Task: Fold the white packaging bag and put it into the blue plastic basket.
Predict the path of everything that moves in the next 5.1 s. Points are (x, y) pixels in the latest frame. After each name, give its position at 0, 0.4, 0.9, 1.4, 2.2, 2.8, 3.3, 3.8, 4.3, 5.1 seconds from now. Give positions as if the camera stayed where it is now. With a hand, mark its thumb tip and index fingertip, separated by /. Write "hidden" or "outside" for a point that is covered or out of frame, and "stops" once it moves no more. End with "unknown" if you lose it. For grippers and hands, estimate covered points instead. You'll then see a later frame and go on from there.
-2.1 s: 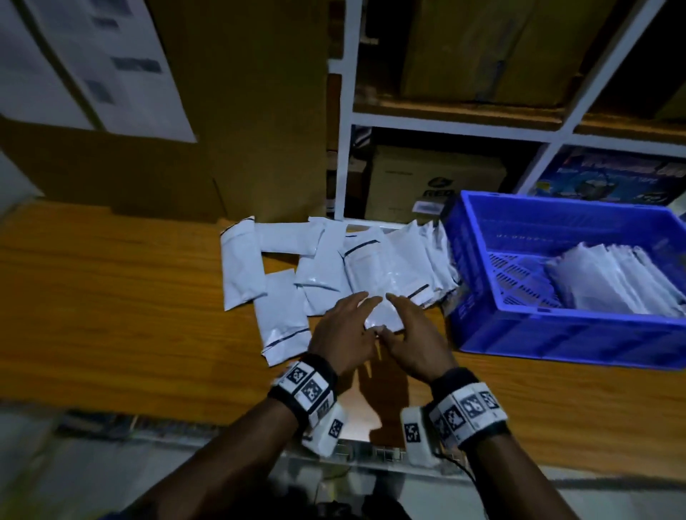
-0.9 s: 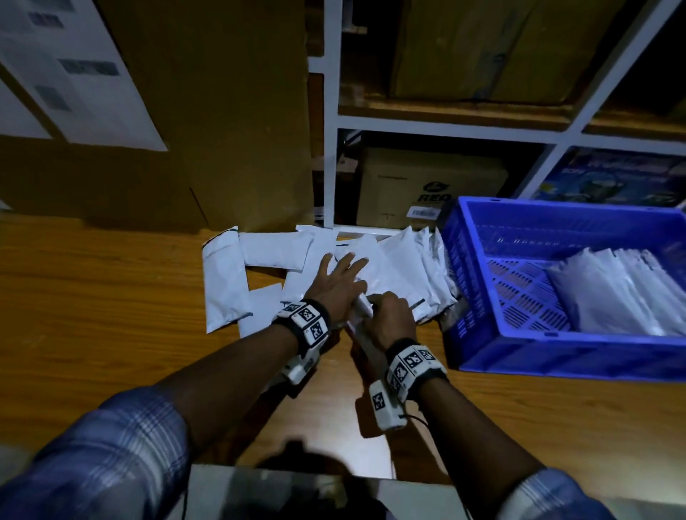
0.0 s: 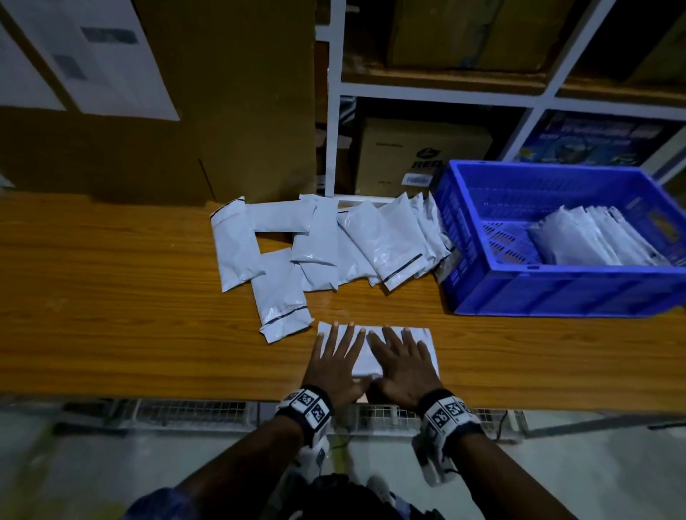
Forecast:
left hand: (370, 370)/(360, 327) (364, 358)/(359, 330) (370, 357)/(367, 328) stops
right hand: (373, 373)/(374, 332) (378, 356)/(379, 327) (380, 352)/(379, 326) (381, 357)/(381, 329) (386, 356)/(383, 329) (382, 356)/(382, 329) (381, 354)/(378, 327) (379, 354)/(378, 328) (377, 353)/(374, 327) (384, 355)/(381, 329)

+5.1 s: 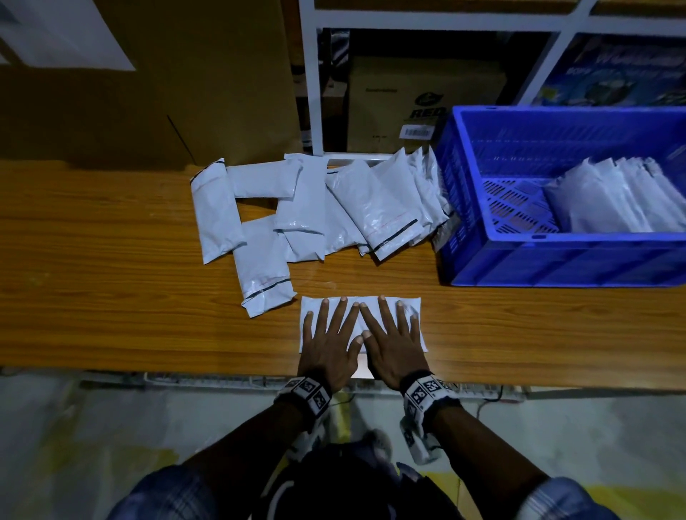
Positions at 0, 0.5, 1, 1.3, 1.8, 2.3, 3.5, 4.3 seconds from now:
white packaging bag: (361, 324) (361, 323) (361, 326) (361, 319) (371, 325) (374, 330) stops
left hand: (357, 334)/(352, 306) (350, 338)/(348, 307) (354, 340)/(345, 304) (349, 323)/(345, 289) (336, 347)/(347, 320) (363, 335)/(358, 307) (361, 336)/(357, 305) (367, 345)/(366, 312)
right hand: (370, 332)/(367, 303) (370, 332)/(368, 303) (367, 343)/(364, 292) (384, 309)/(383, 299) (377, 356)/(367, 306) (371, 337)/(372, 308) (380, 330)/(379, 304) (381, 334)/(386, 305)

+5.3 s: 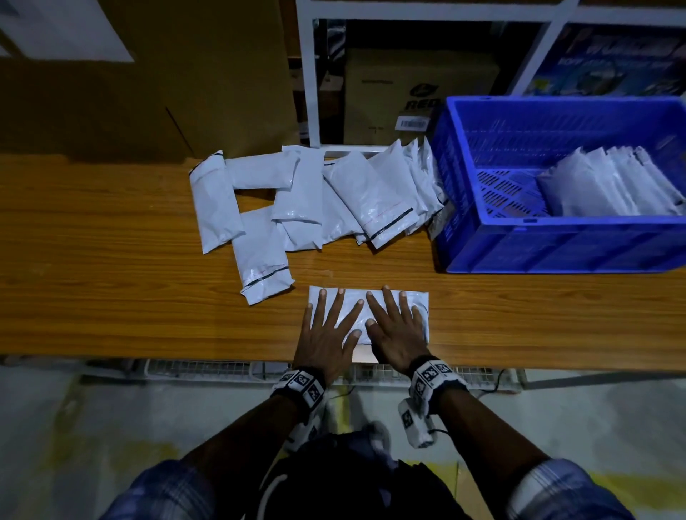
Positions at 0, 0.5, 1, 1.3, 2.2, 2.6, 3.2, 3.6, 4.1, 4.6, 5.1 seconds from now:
white packaging bag: (368, 315) (367, 314) (368, 315) (369, 315) (366, 283) (367, 215) (540, 114) (581, 151) (596, 158) (579, 171) (580, 172)
left hand: (356, 330)/(356, 299) (355, 329)/(354, 298) (357, 335)/(354, 300) (355, 339)/(355, 299) (333, 301)/(348, 260) (333, 230)/(351, 185) (509, 110)/(544, 90) (566, 139)/(575, 144) (565, 168)/(567, 173) (565, 182)/(546, 178) (560, 189)/(543, 186)
right hand: (372, 320)/(371, 294) (368, 323)/(369, 294) (369, 322)/(371, 295) (368, 322)/(371, 294) (387, 292)/(362, 258) (387, 231)/(367, 182) (555, 146)/(550, 109) (583, 166)/(580, 168) (578, 172)/(565, 177) (556, 191)/(553, 197) (557, 189)/(550, 197)

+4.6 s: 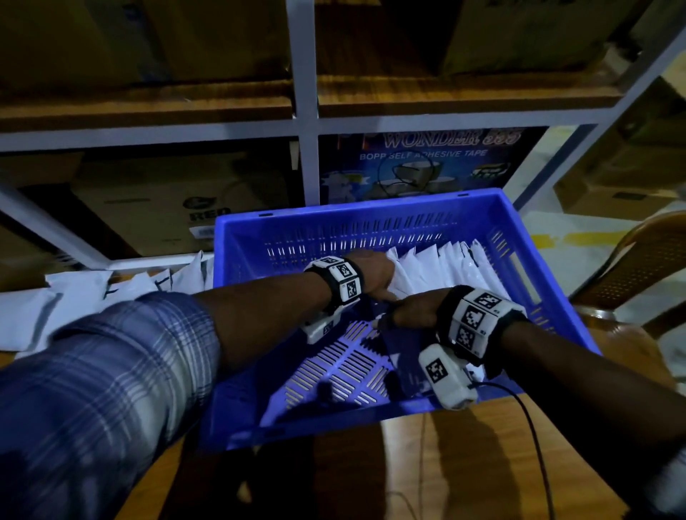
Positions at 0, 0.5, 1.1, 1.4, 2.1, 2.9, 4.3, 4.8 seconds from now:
white packaging bag: (404, 284) (406, 285) (380, 316) stops
white packaging bag with black stripe: (131, 289) (131, 289) (131, 289) (131, 289) (131, 289) (121, 374) outside outside
left hand: (393, 297)/(375, 289) (391, 302)/(376, 297) (354, 269)/(362, 246) (194, 340)/(199, 282) (51, 410)/(62, 369) (108, 401)/(109, 335) outside/(92, 512) outside
right hand: (369, 323)/(384, 314) (367, 323)/(381, 314) (343, 283)/(359, 293) (183, 374)/(204, 307) (78, 419)/(110, 367) (103, 414)/(97, 365) outside/(109, 519) outside/(104, 518)

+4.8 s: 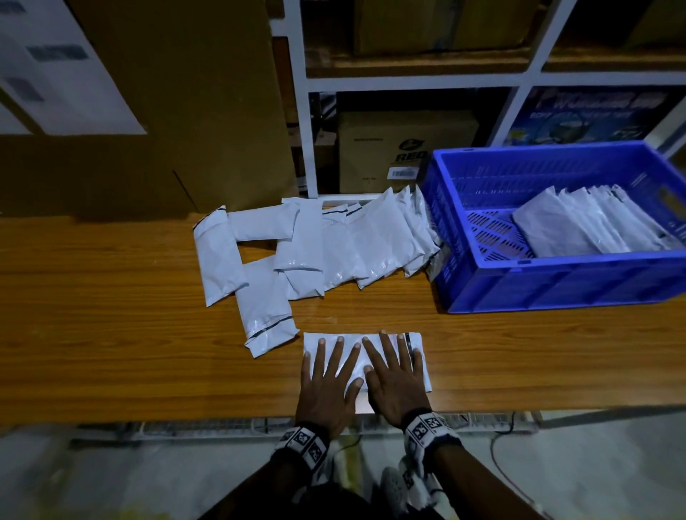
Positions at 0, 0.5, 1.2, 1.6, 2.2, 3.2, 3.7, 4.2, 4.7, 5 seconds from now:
left hand: (358, 377)/(353, 344) (352, 373)/(351, 342) (370, 373)/(369, 347) (358, 368)/(351, 338) (344, 369)/(340, 338) (365, 372)/(358, 339) (366, 376)/(363, 344) (359, 376)/(357, 342) (363, 369)/(345, 332) (351, 353)/(342, 319)
right hand: (371, 367)/(369, 338) (368, 367)/(371, 338) (381, 363)/(380, 335) (379, 368)/(382, 337) (358, 370)/(356, 340) (378, 369)/(379, 339) (379, 368)/(375, 339) (377, 370)/(374, 340) (377, 378)/(371, 325) (382, 342)/(381, 324)

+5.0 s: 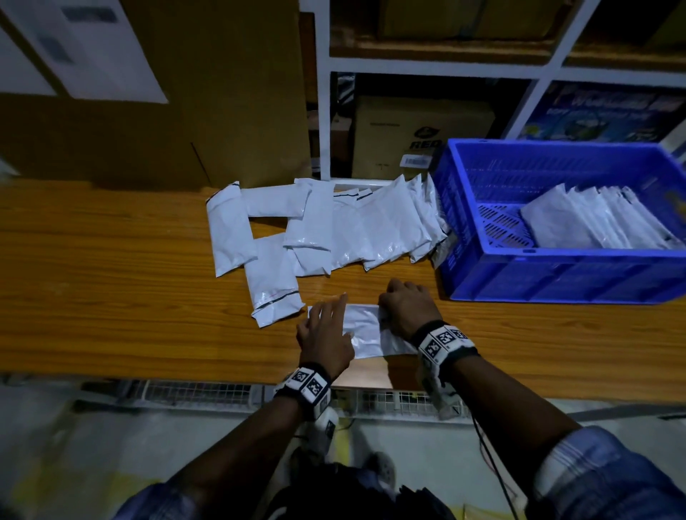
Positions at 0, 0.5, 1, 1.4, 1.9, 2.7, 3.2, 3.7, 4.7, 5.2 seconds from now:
white packaging bag with black stripe: (366, 330) (375, 331) stops
left hand: (353, 329)/(348, 296) (349, 354)/(360, 333) (374, 340)/(371, 312) (372, 339)/(370, 314) (367, 340)/(365, 308) (376, 343)/(371, 314) (375, 346)/(375, 317) (367, 338)/(361, 308) (366, 343)/(359, 312) (371, 347)/(363, 310)
right hand: (385, 320)/(384, 304) (396, 359)/(378, 314) (384, 340)/(384, 313) (385, 338)/(384, 311) (378, 341)/(379, 314) (391, 341)/(396, 313) (389, 337)/(392, 311) (387, 336)/(389, 310) (387, 340)/(386, 313) (386, 349)/(385, 313)

